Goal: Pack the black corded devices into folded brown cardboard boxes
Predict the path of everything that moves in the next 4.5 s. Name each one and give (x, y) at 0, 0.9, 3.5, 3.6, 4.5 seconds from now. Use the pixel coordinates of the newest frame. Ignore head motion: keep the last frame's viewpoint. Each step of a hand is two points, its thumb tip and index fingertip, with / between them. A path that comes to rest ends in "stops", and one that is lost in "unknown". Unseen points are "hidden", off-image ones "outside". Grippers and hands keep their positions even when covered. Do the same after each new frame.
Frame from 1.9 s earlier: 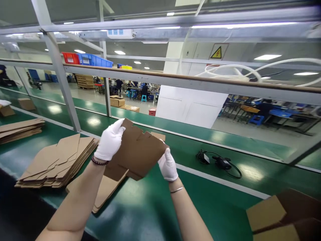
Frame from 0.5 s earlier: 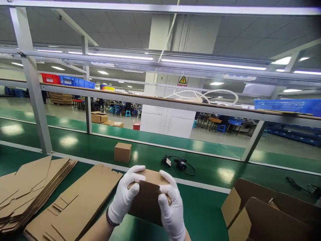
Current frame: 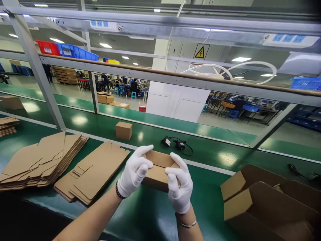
brown cardboard box: (159, 171) (157, 161) (146, 159) stops
left hand: (148, 168)/(153, 165) (142, 167)/(131, 152) unknown
right hand: (171, 173)/(168, 173) (170, 161)/(168, 157) (167, 174)/(166, 172) stops

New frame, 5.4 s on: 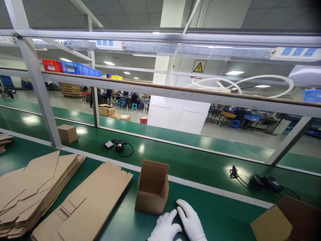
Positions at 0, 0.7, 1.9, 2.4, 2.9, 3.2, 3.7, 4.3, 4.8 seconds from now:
black corded device: (265, 183) (265, 183) (233, 171) (229, 184) (222, 209) (246, 234) outside outside (157, 178)
right hand: (180, 208)/(177, 203) (182, 205)/(179, 201) (225, 180)/(232, 184) unknown

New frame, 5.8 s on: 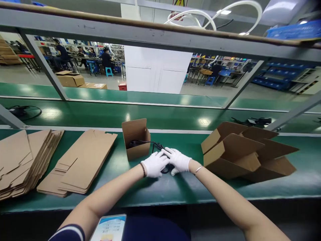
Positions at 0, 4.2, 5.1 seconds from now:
brown cardboard box: (136, 141) (136, 162) (124, 158)
black corded device: (134, 144) (137, 174) (125, 171)
left hand: (163, 172)/(171, 162) (122, 185)/(125, 183) (124, 186)/(116, 178)
right hand: (172, 171)/(163, 160) (117, 176)/(138, 176) unknown

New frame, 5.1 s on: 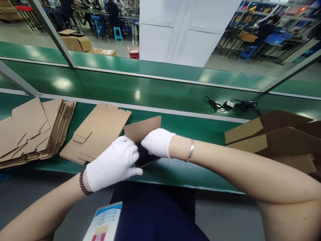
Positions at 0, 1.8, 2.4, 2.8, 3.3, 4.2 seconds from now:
brown cardboard box: (143, 141) (158, 132) (159, 138) (158, 135) (142, 108) (131, 88)
black corded device: (143, 155) (159, 139) hidden hidden hidden hidden
left hand: (143, 170)/(133, 160) (155, 151)/(160, 148) (153, 139)/(149, 132) (151, 142)/(151, 134) (148, 139)/(142, 127) (120, 92)/(120, 89)

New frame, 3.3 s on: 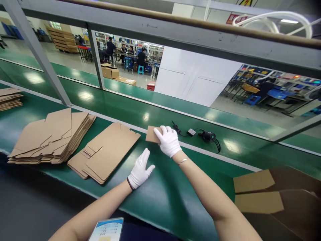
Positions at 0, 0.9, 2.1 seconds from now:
brown cardboard box: (154, 135) (148, 118) (148, 118)
brown cardboard box: (110, 151) (115, 156) (204, 208)
left hand: (152, 165)/(149, 151) (139, 119)/(139, 116) (174, 173)/(164, 168)
right hand: (160, 142)/(156, 129) (160, 142)/(161, 135) (232, 181)/(215, 157)

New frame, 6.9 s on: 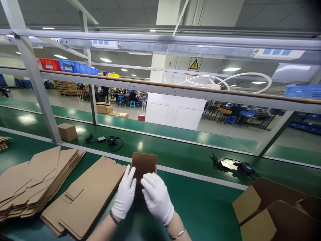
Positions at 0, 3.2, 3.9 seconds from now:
black corded device: (245, 168) (207, 174) (180, 195)
left hand: (133, 179)/(134, 168) outside/(192, 240) (183, 204)/(167, 175)
right hand: (146, 190)/(142, 181) (205, 176)/(207, 176) (170, 205)/(171, 193)

